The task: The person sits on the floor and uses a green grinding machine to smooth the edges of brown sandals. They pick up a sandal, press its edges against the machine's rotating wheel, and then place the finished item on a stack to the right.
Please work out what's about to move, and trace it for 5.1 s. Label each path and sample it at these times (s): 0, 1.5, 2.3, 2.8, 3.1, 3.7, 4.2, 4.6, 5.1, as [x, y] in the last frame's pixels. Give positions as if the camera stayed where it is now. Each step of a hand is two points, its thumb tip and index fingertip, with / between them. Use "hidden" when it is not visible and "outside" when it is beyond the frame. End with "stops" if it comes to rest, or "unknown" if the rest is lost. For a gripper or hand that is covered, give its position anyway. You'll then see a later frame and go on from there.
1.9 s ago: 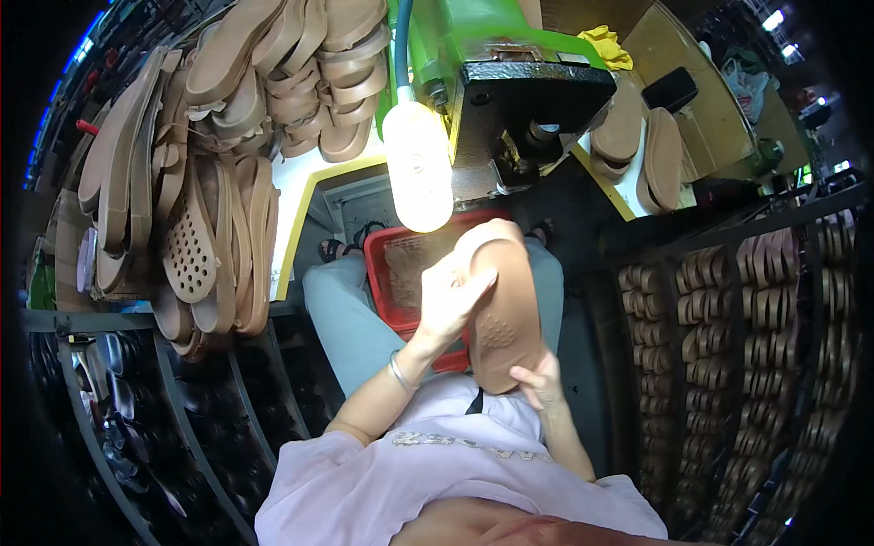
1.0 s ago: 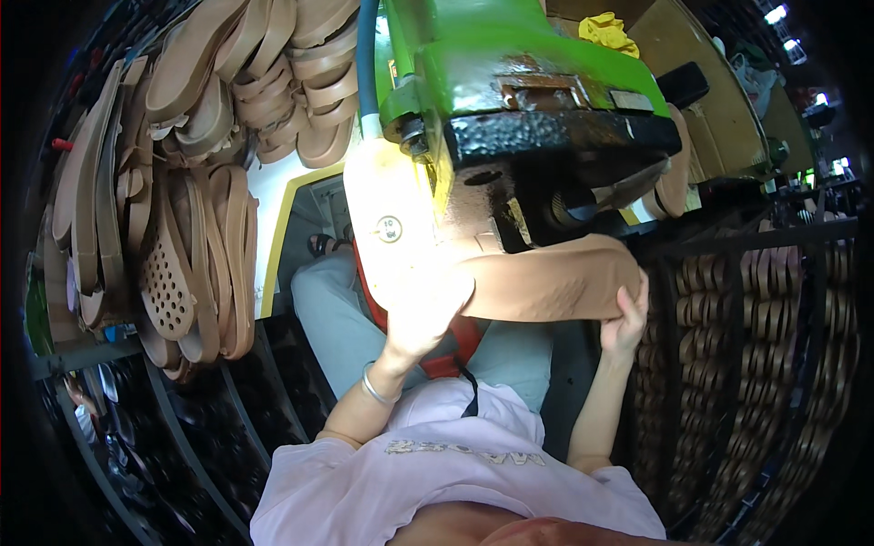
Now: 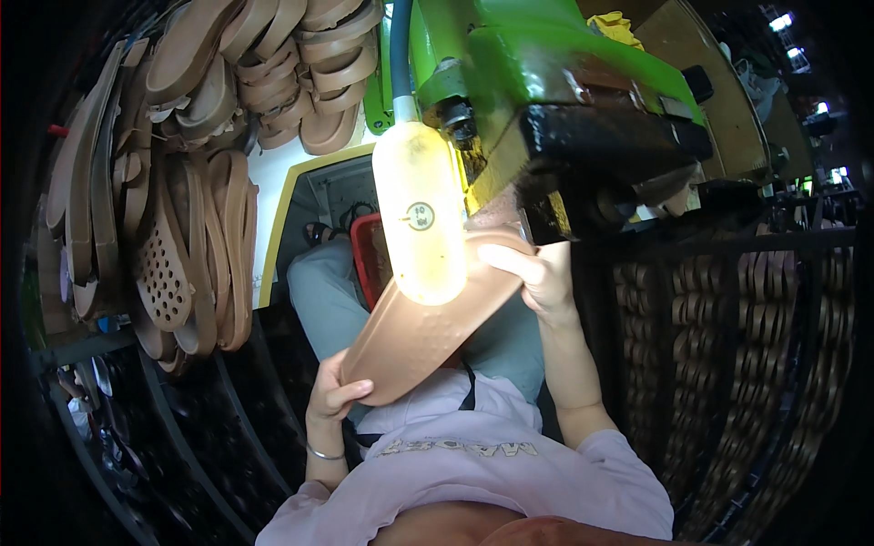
brown sandal sole: [434, 317] [446, 283] [438, 301] [450, 276] [397, 298] [445, 335] [472, 320] [456, 318] [670, 137]
left hand: [370, 383]/[375, 344] [342, 279]/[337, 251] [370, 341]/[364, 324] [367, 259]/[358, 233] [302, 298]/[293, 279] [445, 348]/[431, 311] [468, 284]/[454, 250] [418, 297]/[391, 269] [516, 277]/[508, 244]
right hand: [488, 253]/[490, 218] [562, 231]/[564, 201] [520, 260]/[528, 234] [569, 232]/[566, 225] [499, 260]/[504, 238] [466, 268]/[501, 257] [508, 259]/[533, 257] [445, 281]/[477, 266] [701, 215]/[698, 210]

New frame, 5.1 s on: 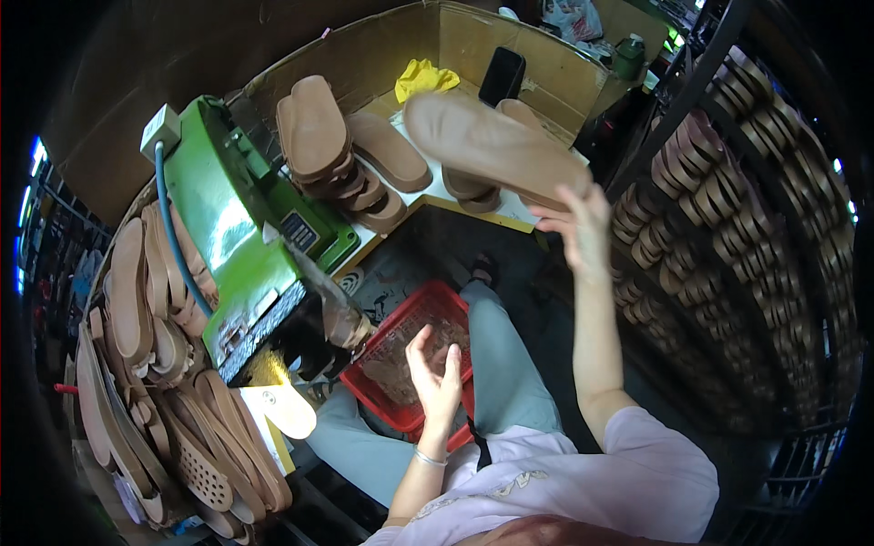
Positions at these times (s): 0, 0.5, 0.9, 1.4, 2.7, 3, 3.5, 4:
brown sandal sole: [494, 147] [473, 145] [473, 145] [473, 145] [473, 145] [473, 145] [473, 145] [478, 138]
brown sandal sole: [391, 150] [391, 150] [392, 143] [443, 284] [437, 402] [458, 392] [461, 402] [445, 394]
left hand: [454, 350]/[431, 330] [424, 370]/[423, 362] [416, 381]/[417, 376] [469, 361]/[421, 338] [405, 380]/[399, 360] [396, 376]/[391, 357] [383, 382]/[379, 365] [398, 411]/[383, 384]
right hand: [565, 186]/[566, 182] [475, 216]/[486, 212] [414, 191]/[409, 176] [451, 356]/[452, 341] [490, 441]/[482, 428] [501, 432]/[494, 424] [508, 434]/[500, 429] [482, 177]/[484, 199]

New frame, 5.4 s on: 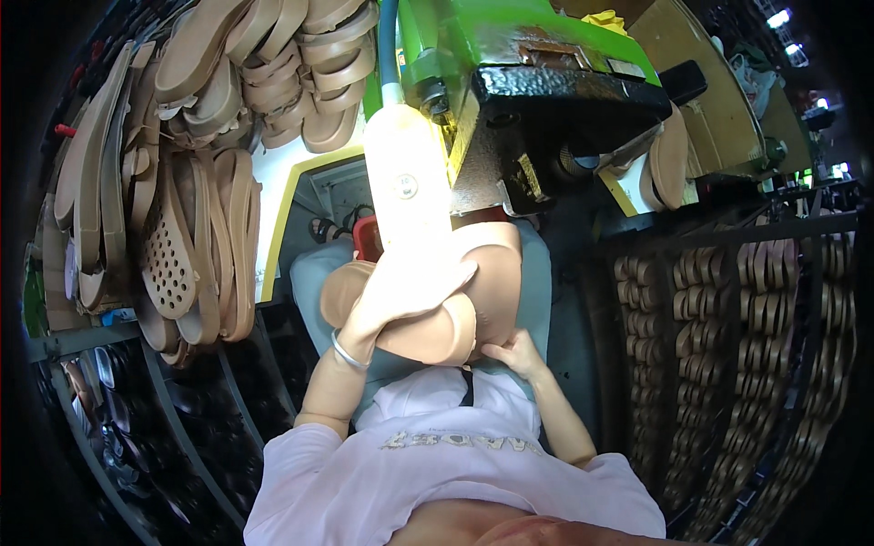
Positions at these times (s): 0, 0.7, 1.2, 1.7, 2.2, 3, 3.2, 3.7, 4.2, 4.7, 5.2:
brown sandal sole: [489, 289] [486, 301] [572, 294] [663, 212] [627, 103] [632, 145] [632, 145] [632, 145] hidden hidden hidden
brown sandal sole: [403, 321] [400, 333] [490, 313] [522, 334] [423, 301] [476, 300] [479, 295] [506, 295] [506, 301] [557, 259] [511, 261]
left hand: [470, 268]/[468, 251] [419, 274]/[421, 269] [534, 259]/[511, 267] [538, 271]/[538, 260] [346, 235]/[381, 238] [477, 262]/[471, 241] [476, 246]/[471, 229] [454, 260]/[449, 232] [468, 251]/[464, 244] [475, 260]/[476, 240] [445, 273]/[441, 251]
right hand: [484, 348]/[480, 332] [536, 361]/[533, 348] [540, 347]/[536, 332] [650, 215]/[649, 198] [632, 103]/[645, 100] [488, 349]/[481, 328] [476, 370]/[473, 349] [556, 356]/[567, 340] [548, 375]/[562, 353] [654, 243]/[656, 224] [621, 183]/[622, 169]

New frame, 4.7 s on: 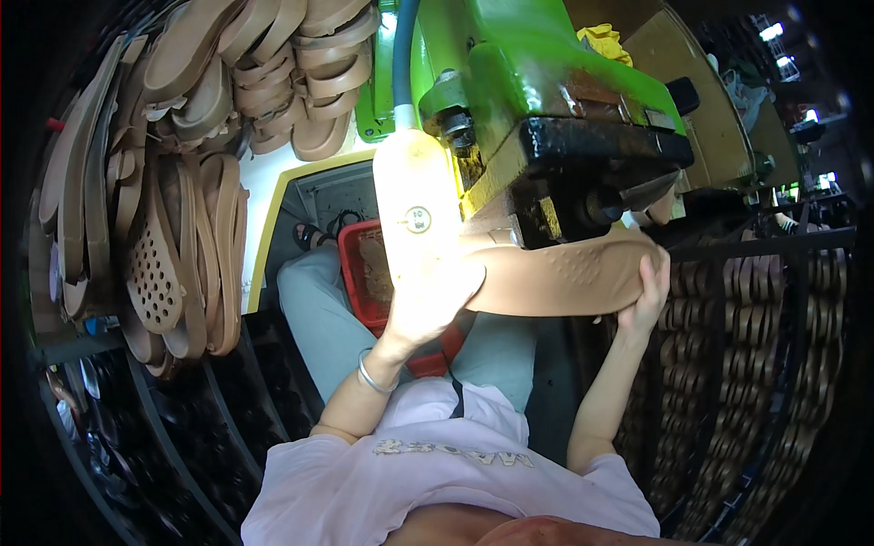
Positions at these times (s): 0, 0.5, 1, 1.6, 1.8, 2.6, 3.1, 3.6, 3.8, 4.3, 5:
brown sandal sole: [549, 277] [505, 279] [425, 296] [431, 324] [461, 320] [515, 285] [413, 308] [418, 328] [443, 305] [428, 298] [454, 297]
left hand: [469, 278]/[470, 258] [440, 292]/[436, 269] [334, 316]/[327, 279] [418, 355]/[415, 308] [472, 276]/[464, 243] [437, 290]/[426, 255] [315, 322]/[310, 293] [358, 372]/[351, 358] [378, 316]/[368, 299] [358, 281]/[360, 254] [398, 285]/[397, 262]
right hand: [644, 261]/[646, 242] [614, 202]/[616, 188] [544, 230]/[548, 214] [467, 253]/[469, 225] [483, 262]/[494, 232] [613, 253]/[608, 236] [519, 253]/[522, 224] [470, 271]/[483, 225] [533, 243]/[535, 221] [542, 249]/[543, 234] [562, 234]/[561, 220]

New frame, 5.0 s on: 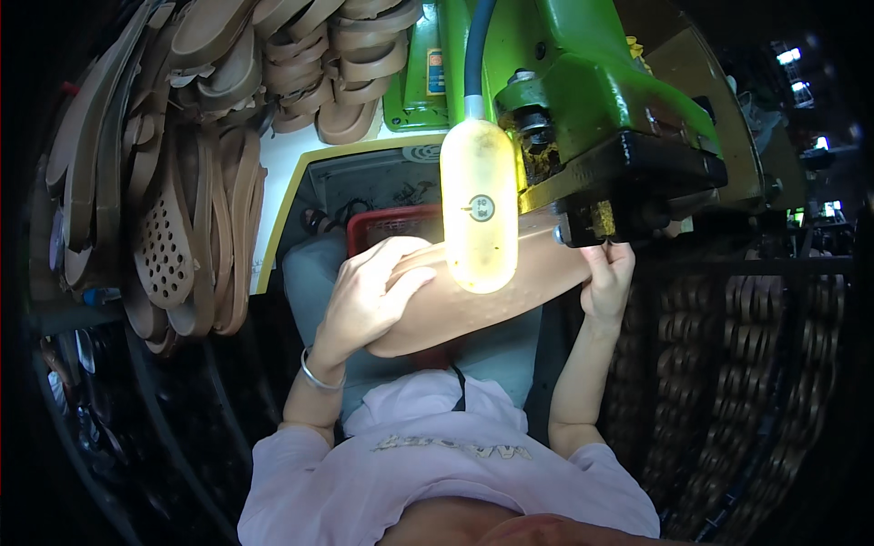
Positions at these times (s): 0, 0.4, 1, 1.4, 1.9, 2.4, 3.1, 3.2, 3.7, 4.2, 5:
brown sandal sole: [475, 291] [430, 292] [416, 321] [445, 312] [486, 317] [470, 309] [469, 337] [460, 327] [567, 290] [682, 215] [683, 187]
left hand: [422, 274]/[422, 252] [376, 264]/[386, 242] [403, 351]/[383, 336] [468, 292]/[452, 260] [468, 275]/[452, 251] [476, 284]/[462, 260] [440, 276]/[433, 262] [441, 284]/[428, 263] [502, 319]/[498, 298] [554, 223]/[561, 223] [466, 259]/[469, 254]
right hand: [582, 238]/[582, 224] [550, 251]/[552, 236] [452, 266]/[483, 240] [490, 273]/[520, 259] [489, 266]/[516, 252] [498, 273]/[519, 241] [471, 269]/[485, 242] [467, 275]/[480, 246] [637, 277]/[645, 254] [690, 283]/[688, 269] [564, 31]/[569, 46]

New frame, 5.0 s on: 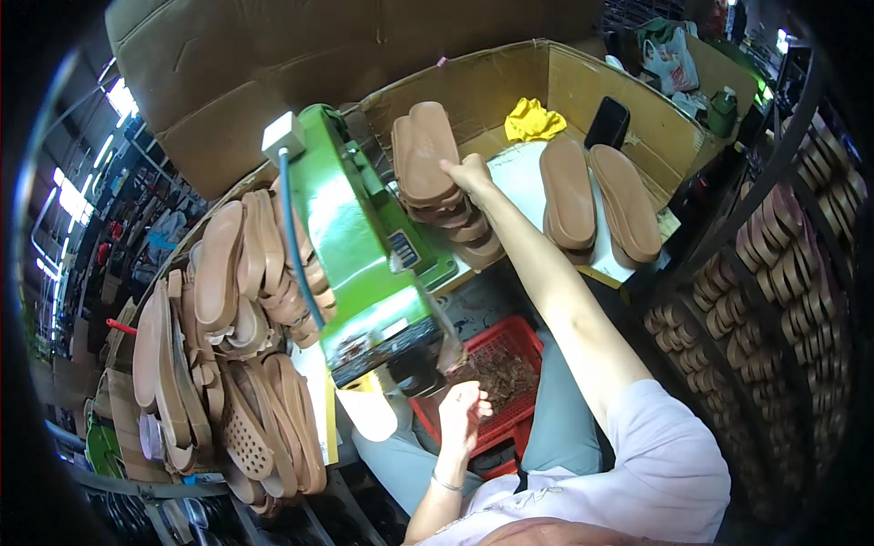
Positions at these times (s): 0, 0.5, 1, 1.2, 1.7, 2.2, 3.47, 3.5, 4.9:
brown sandal sole: [430, 152] [525, 388] [482, 440] [474, 440] [485, 437] [504, 442] [489, 395] [486, 394] [435, 446]
left hand: [473, 391]/[475, 385] [499, 400]/[495, 377] [478, 400]/[466, 383] [478, 388]/[470, 375] [457, 419]/[445, 407] [489, 416]/[472, 396] [461, 405]/[457, 400] [459, 405]/[453, 399] [456, 411]/[450, 391]
right hand: [445, 163]/[460, 168] [580, 390]/[582, 379] [519, 485]/[508, 461] [508, 494]/[498, 470] [551, 480]/[547, 466] [568, 474]/[563, 462] [601, 337]/[600, 324] [598, 332]/[597, 318] [456, 389]/[466, 351]

